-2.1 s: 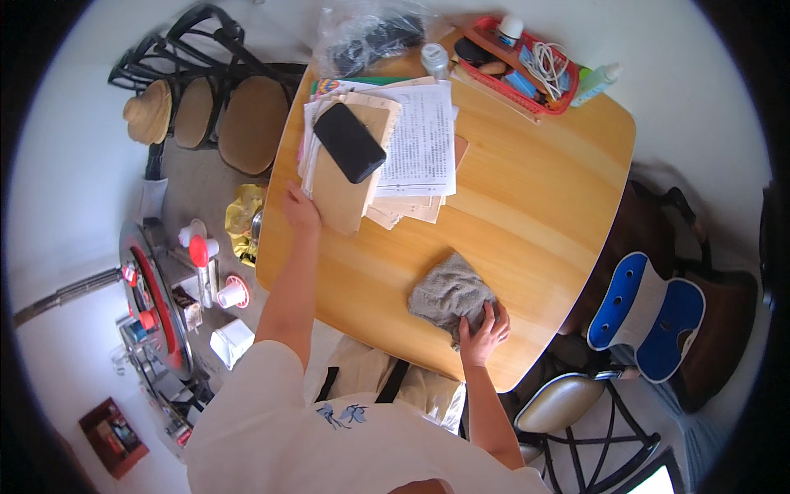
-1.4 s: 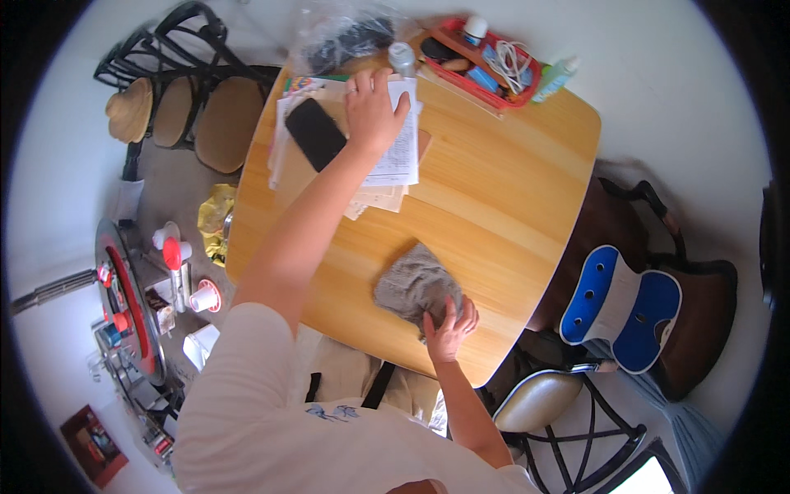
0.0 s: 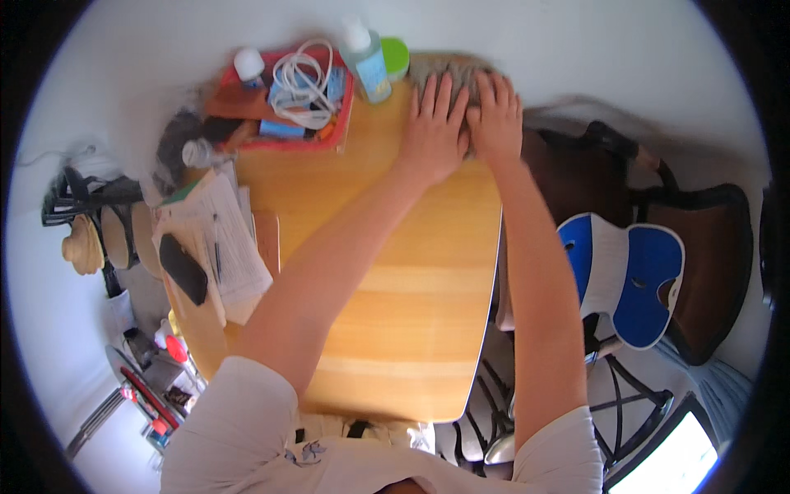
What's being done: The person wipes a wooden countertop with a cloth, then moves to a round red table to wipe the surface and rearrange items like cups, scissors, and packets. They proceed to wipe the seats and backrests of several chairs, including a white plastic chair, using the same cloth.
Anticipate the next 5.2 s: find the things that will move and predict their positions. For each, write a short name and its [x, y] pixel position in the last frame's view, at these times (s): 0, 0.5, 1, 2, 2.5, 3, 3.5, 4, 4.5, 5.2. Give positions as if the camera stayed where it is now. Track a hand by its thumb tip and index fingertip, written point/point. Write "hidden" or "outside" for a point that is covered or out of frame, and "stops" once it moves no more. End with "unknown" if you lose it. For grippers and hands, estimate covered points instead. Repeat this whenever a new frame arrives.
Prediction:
gray cleaning cloth: [452, 79] [464, 302] [309, 341] [444, 398] [577, 463] [580, 473] [613, 450] outside outside outside
white and blue plastic seat support: [615, 277] [615, 277] [615, 277] [615, 277] [615, 277] [610, 278] [636, 321] [612, 477] outside outside
left hand: [468, 132]/[464, 91] [448, 342]/[462, 314] [316, 368]/[305, 349] [429, 405]/[438, 398] [598, 410]/[600, 395] [622, 304]/[611, 275] [622, 335]/[626, 295] outside outside outside
right hand: [474, 105]/[479, 72] [455, 332]/[483, 313] [312, 363]/[315, 341] [446, 408]/[458, 395] [573, 469]/[592, 451] [584, 477]/[592, 465] [615, 458]/[627, 440] outside outside outside

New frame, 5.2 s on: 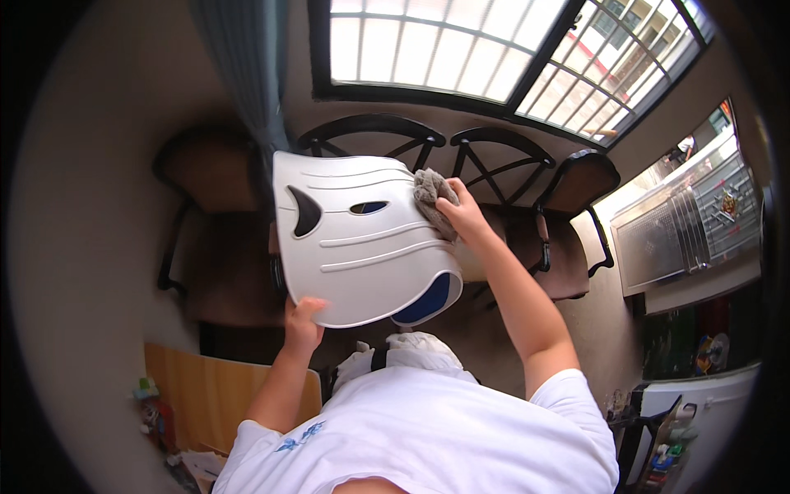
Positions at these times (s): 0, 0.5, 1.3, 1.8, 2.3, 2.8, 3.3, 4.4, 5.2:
gray cleaning cloth: [434, 201] [516, 222] [548, 158] [559, 216] [540, 186] [519, 149] [452, 237] [405, 243] [314, 269]
white and blue plastic seat support: [364, 241] [422, 223] [450, 226] [473, 228] [456, 194] [466, 203] [454, 236] [348, 238] [193, 285]
left hand: [315, 305]/[316, 281] [361, 287]/[364, 272] [250, 236]/[298, 200] [412, 276]/[398, 245] [480, 298]/[470, 280] [485, 324]/[484, 303] [417, 243]/[419, 231] [337, 294]/[320, 275] [234, 291]/[224, 283]
right hand: [433, 203]/[434, 189] [520, 236]/[512, 213] [538, 168]/[539, 149] [546, 221]/[570, 208] [528, 201]/[544, 173] [522, 137]/[516, 124] [454, 275]/[446, 228] [406, 254]/[405, 229] [311, 265]/[310, 255]

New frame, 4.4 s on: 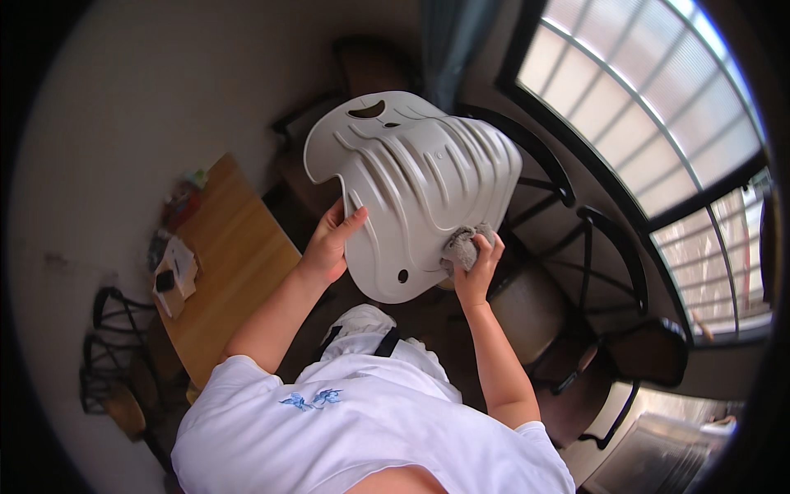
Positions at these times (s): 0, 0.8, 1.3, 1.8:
gray cleaning cloth: [465, 247] [395, 212] [407, 143] [389, 186]
white and blue plastic seat support: [413, 188] [302, 144] [332, 151] [342, 148]
left hand: [360, 212]/[367, 192] [326, 174]/[324, 163] [361, 173]/[362, 161] [362, 173]/[362, 171]
right hand: [459, 257]/[475, 235] [396, 208]/[403, 201] [411, 149]/[413, 134] [390, 197]/[391, 191]

